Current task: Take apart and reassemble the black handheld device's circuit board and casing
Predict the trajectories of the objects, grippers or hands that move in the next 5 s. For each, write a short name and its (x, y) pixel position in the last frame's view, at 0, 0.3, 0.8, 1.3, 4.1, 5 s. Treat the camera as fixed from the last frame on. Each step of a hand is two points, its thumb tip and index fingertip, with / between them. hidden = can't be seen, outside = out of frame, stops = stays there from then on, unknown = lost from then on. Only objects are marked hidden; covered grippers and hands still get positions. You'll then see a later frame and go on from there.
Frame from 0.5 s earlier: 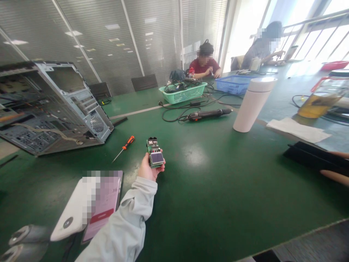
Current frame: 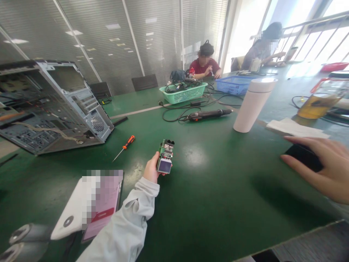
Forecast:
green circuit board with small screen: (166, 157) (182, 173) (181, 169) (175, 162) hidden hidden
left hand: (159, 151)/(171, 156) (180, 164)/(182, 172) (163, 150)/(176, 159) (157, 149)/(167, 153) (161, 151)/(170, 154) (162, 151)/(171, 154)
right hand: (276, 161)/(270, 142) (193, 152)/(190, 145) (178, 156)/(174, 171) (179, 152)/(172, 165) unknown

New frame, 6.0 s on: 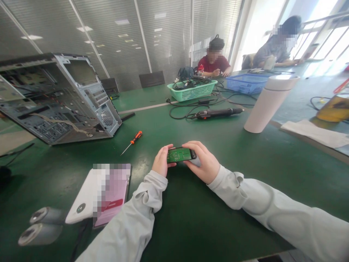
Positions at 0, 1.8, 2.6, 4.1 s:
green circuit board with small screen: (179, 154) hidden (185, 146) (184, 150)
black device casing: (182, 156) (186, 154) (188, 152) (192, 155)
right hand: (188, 159)/(183, 147) (192, 149)/(189, 160) (194, 148)/(191, 141) (188, 160)/(188, 147)

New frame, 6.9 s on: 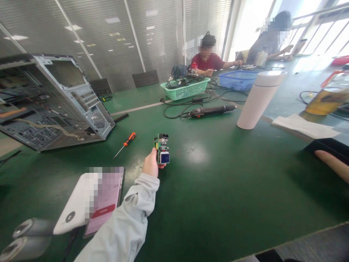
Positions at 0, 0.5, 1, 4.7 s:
green circuit board with small screen: (162, 149) (179, 163) (178, 157) (292, 135)
black device casing: (275, 150) (324, 151) (324, 151) (289, 141)
left hand: (156, 145)/(164, 155) (175, 155)/(176, 165) (164, 148)/(172, 150) (171, 153)/(175, 155)

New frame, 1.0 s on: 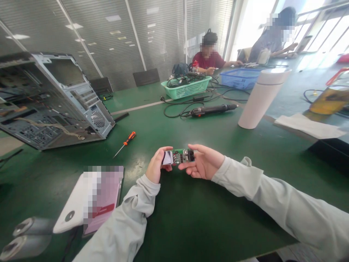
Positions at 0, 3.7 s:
green circuit board with small screen: (178, 156) (296, 135)
black device casing: (332, 153) (293, 142)
left hand: (164, 147)/(172, 150) (171, 153)/(175, 155)
right hand: (186, 147)/(179, 160) (277, 148)/(284, 132)

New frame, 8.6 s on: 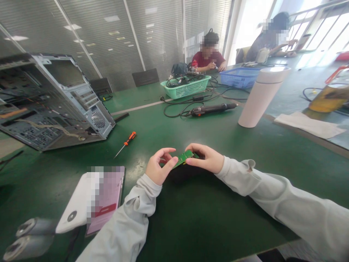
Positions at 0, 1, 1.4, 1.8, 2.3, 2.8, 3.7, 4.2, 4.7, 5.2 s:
green circuit board with small screen: (182, 158) (185, 167) (184, 166) (178, 161) (171, 154) (159, 152) (158, 152) (160, 152) (164, 156) (179, 169)
black device casing: (185, 164) (189, 183) (188, 182) (187, 174) (186, 166) (189, 145) (210, 144) (261, 148) (324, 154) (324, 154)
left hand: (177, 158)/(176, 153) (184, 169)/(183, 172) (182, 166)/(182, 171) (174, 157)/(176, 162) (165, 150)/(171, 152) (151, 149)/(160, 145) (150, 149)/(158, 145) (152, 149)/(159, 147) (158, 147)/(169, 149) (178, 155)/(178, 159)
right hand: (184, 162)/(186, 157) (184, 167)/(183, 169) (184, 167)/(180, 167) (186, 161)/(179, 150) (185, 157)/(182, 146) (196, 142)/(189, 146) (215, 153)/(211, 138) unknown

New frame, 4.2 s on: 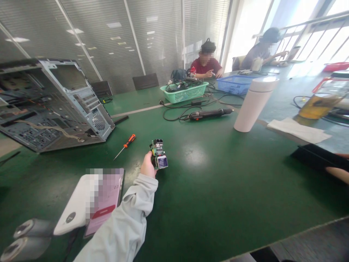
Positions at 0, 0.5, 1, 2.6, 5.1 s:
green circuit board with small screen: (159, 154) (163, 158) (178, 170) (184, 168) (271, 141)
black device casing: (251, 151) (303, 156) (303, 156) (303, 156) (267, 146)
left hand: (152, 151)/(158, 150) (158, 150)/(168, 151) (177, 157)/(177, 161) (171, 151)/(178, 165) (179, 161)/(180, 161)

